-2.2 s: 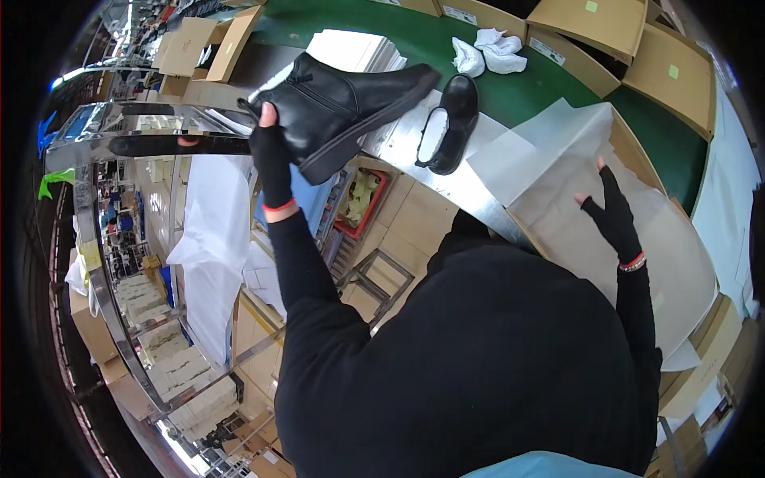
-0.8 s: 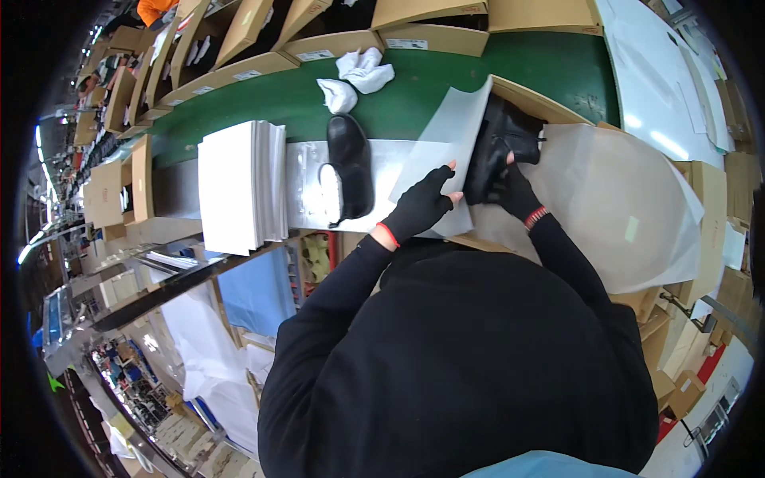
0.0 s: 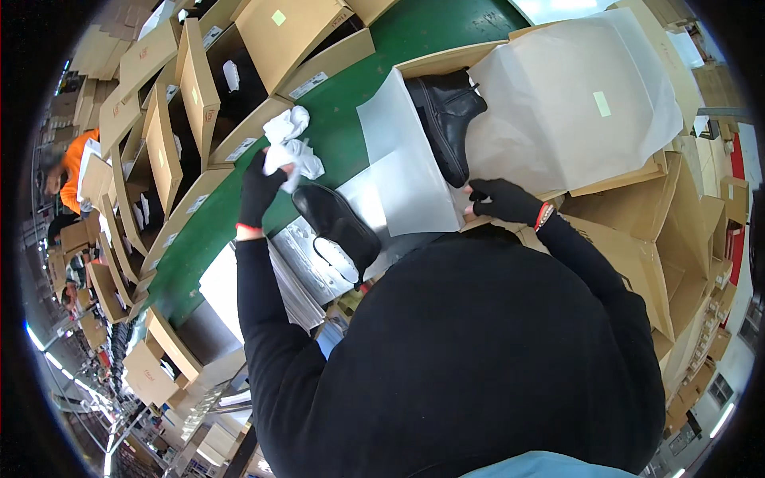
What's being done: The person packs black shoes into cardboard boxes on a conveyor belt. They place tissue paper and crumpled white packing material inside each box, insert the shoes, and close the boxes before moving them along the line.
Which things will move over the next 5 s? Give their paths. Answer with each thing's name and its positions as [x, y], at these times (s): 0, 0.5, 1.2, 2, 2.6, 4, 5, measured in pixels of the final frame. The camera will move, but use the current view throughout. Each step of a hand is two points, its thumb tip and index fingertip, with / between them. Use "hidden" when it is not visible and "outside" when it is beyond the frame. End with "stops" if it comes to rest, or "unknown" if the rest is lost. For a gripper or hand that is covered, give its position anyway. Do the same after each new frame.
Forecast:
black ankle boot: [338, 229] [338, 229] [338, 229] [338, 229] [338, 229] [338, 229] [321, 240]
translucent tissue paper liner: [526, 119] [526, 119] [526, 119] [540, 136] [534, 138] [546, 136] [546, 136]
white divider sheet: hidden hidden hidden hidden hidden [452, 159] [433, 114]
crumpled white paper wad: [280, 159] [482, 198] [454, 213] [448, 214] hidden hidden hidden
left hand: [288, 167]/[273, 149] [474, 208]/[475, 185] [448, 204]/[450, 188] [377, 204]/[369, 199] [508, 223]/[498, 182] [411, 158]/[398, 137] [326, 258]/[301, 242]
right hand: [470, 209]/[470, 192] [462, 129]/[423, 111] [519, 138]/[516, 81] [547, 129]/[563, 83] [512, 151]/[493, 94] [561, 148]/[571, 108] [573, 140]/[587, 115]

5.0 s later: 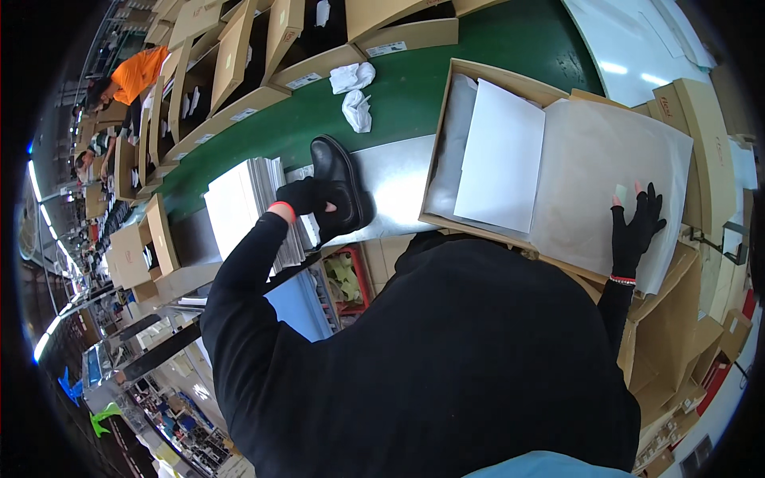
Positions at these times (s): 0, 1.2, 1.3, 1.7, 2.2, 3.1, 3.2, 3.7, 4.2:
black ankle boot: [338, 189] [513, 185] stops
crumpled white paper wad: [356, 111] [356, 111] [362, 107] [364, 104] [412, 156] [532, 122] [535, 105] [549, 119] [549, 120]
left hand: [336, 208]/[320, 185] [408, 122]/[399, 101] [375, 127]/[364, 110] [372, 119]/[362, 97] [388, 145]/[410, 139] [523, 143]/[524, 108] [522, 120]/[525, 91] [530, 129]/[538, 97] [475, 107]/[482, 91]
right hand: [616, 199]/[637, 182] [607, 208]/[626, 195] [596, 203]/[614, 187] [520, 176]/[534, 152] [436, 188]/[450, 139] [573, 221]/[601, 194] [616, 234]/[647, 225] [626, 246]/[655, 244] [702, 330]/[714, 345]

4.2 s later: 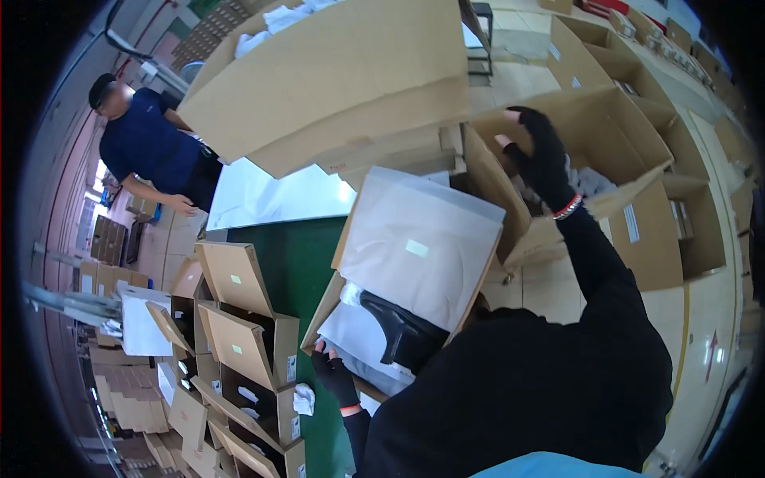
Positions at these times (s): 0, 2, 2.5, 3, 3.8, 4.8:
cardboard shoe box with hinged lid: [394, 293] [395, 277] stops
large cardboard carton: [335, 78] [393, 83] [442, 77] [589, 52] outside [571, 34]
right hand: [506, 136]/[518, 108] [576, 50]/[569, 25] [556, 137]/[543, 119] [557, 128]/[546, 114] [571, 114]/[564, 103] [588, 111]/[586, 105]

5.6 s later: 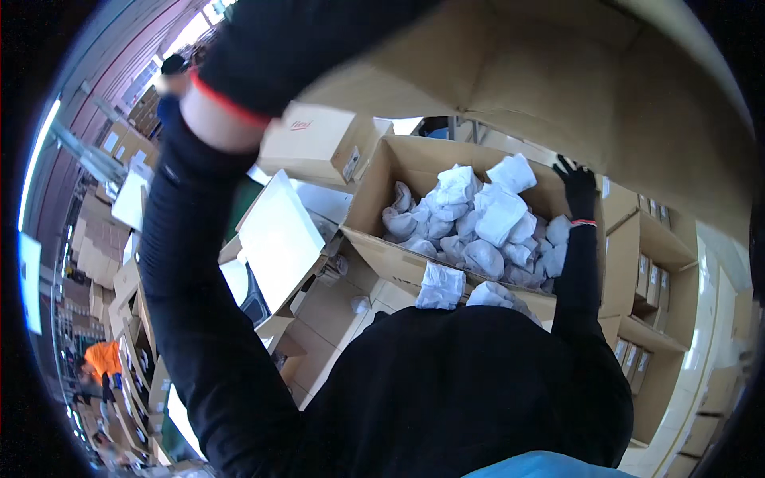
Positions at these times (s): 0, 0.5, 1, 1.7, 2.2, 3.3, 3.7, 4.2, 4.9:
large cardboard carton: [550, 84] [370, 104] [224, 89] [284, 95] [290, 103] hidden hidden hidden hidden
crumpled white paper wad: [440, 287] [440, 287] [440, 287] [440, 287] [412, 280] hidden hidden hidden hidden
crumpled white paper wad: [500, 299] [500, 299] [500, 299] [500, 299] [458, 316] hidden hidden hidden hidden
left hand: outside [139, 33]/[131, 26] [166, 116]/[159, 117] [260, 123]/[262, 111] [394, 242]/[405, 233] [389, 303]/[404, 280] [393, 393]/[407, 381] [390, 322]/[386, 304] [374, 311]/[363, 294]
right hand: [570, 170]/[570, 161] [508, 243]/[507, 238] [492, 259]/[495, 263] [486, 259]/[491, 269] [461, 304]/[463, 309] [461, 389]/[473, 384] [453, 425]/[468, 421] [456, 451]/[465, 451] [467, 385]/[474, 377]

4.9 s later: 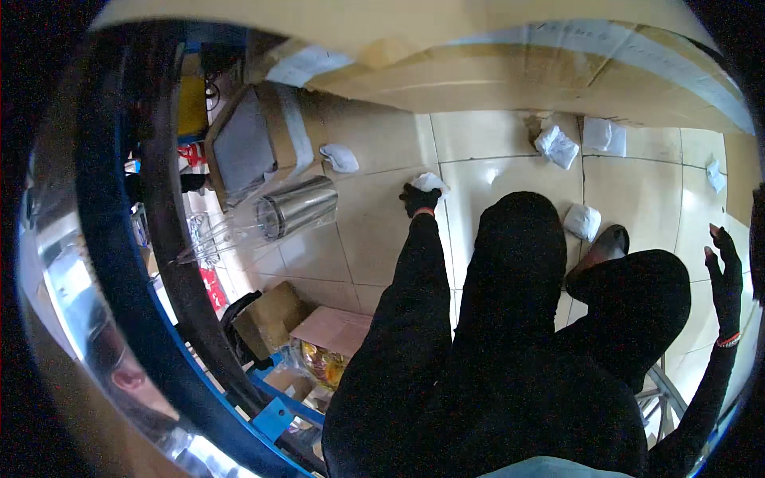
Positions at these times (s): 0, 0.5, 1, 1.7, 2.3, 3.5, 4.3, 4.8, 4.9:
crumpled white paper wad: [429, 184] [358, 164] [357, 177] [599, 183] [604, 156] [570, 166] [637, 433] outside outside
crumpled white paper wad: [339, 158] [339, 158] [341, 158] [582, 192] hidden hidden hidden hidden hidden
crumpled white paper wad: [582, 221] [582, 221] [582, 221] [582, 221] [626, 186] [647, 177] [689, 331] hidden outside
crumpled white paper wad: [715, 174] [715, 174] [715, 174] [715, 174] [715, 174] [654, 168] [705, 304] hidden [173, 477]
left hand: [441, 191]/[402, 181] [365, 157]/[338, 167] [357, 163]/[344, 164] [574, 198]/[598, 157] [614, 175]/[605, 133] [588, 183]/[594, 162] unknown
right hand: [712, 251]/[716, 227] [695, 274]/[688, 258] [693, 279]/[692, 261] [623, 242]/[627, 219] [633, 199]/[637, 177] [673, 185]/[669, 176] unknown

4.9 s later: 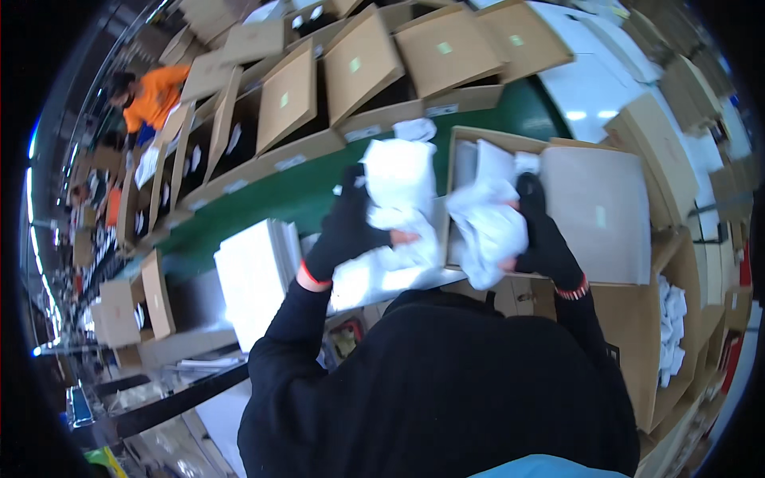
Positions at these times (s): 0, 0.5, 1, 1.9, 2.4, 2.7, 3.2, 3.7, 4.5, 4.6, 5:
cardboard shoe box with hinged lid: [544, 206] [544, 206] [544, 206] [524, 207] [551, 203] [559, 197] [538, 193] [519, 199] [527, 196] [529, 197] [529, 202]
translucent tissue paper liner: [592, 215] [592, 215] [571, 217] [549, 208] [560, 194] [517, 202] [485, 208] stops
crumpled white paper wad: [400, 197] [302, 173] stops
crumpled white paper wad: [488, 237] [391, 139] stops
crumpled white paper wad: [478, 208] [381, 183] stops
left hand: [416, 243]/[394, 174] [344, 206]/[312, 181] [430, 225]/[422, 216] [434, 235]/[431, 230] [473, 235]/[455, 217] [490, 234]/[446, 196] [442, 252]/[439, 217] [487, 244]/[472, 211] [464, 246]/[446, 221] [451, 246]/[436, 224] [467, 190]/[436, 180]
right hand: [502, 269]/[506, 203] [411, 185]/[407, 150] [585, 200]/[597, 189] [574, 220]/[583, 205] [581, 186]/[559, 174] [560, 197]/[531, 208] [461, 194]/[454, 173] [450, 184]/[443, 153] [461, 194]/[452, 175] [481, 188]/[476, 169] [593, 211]/[611, 193]

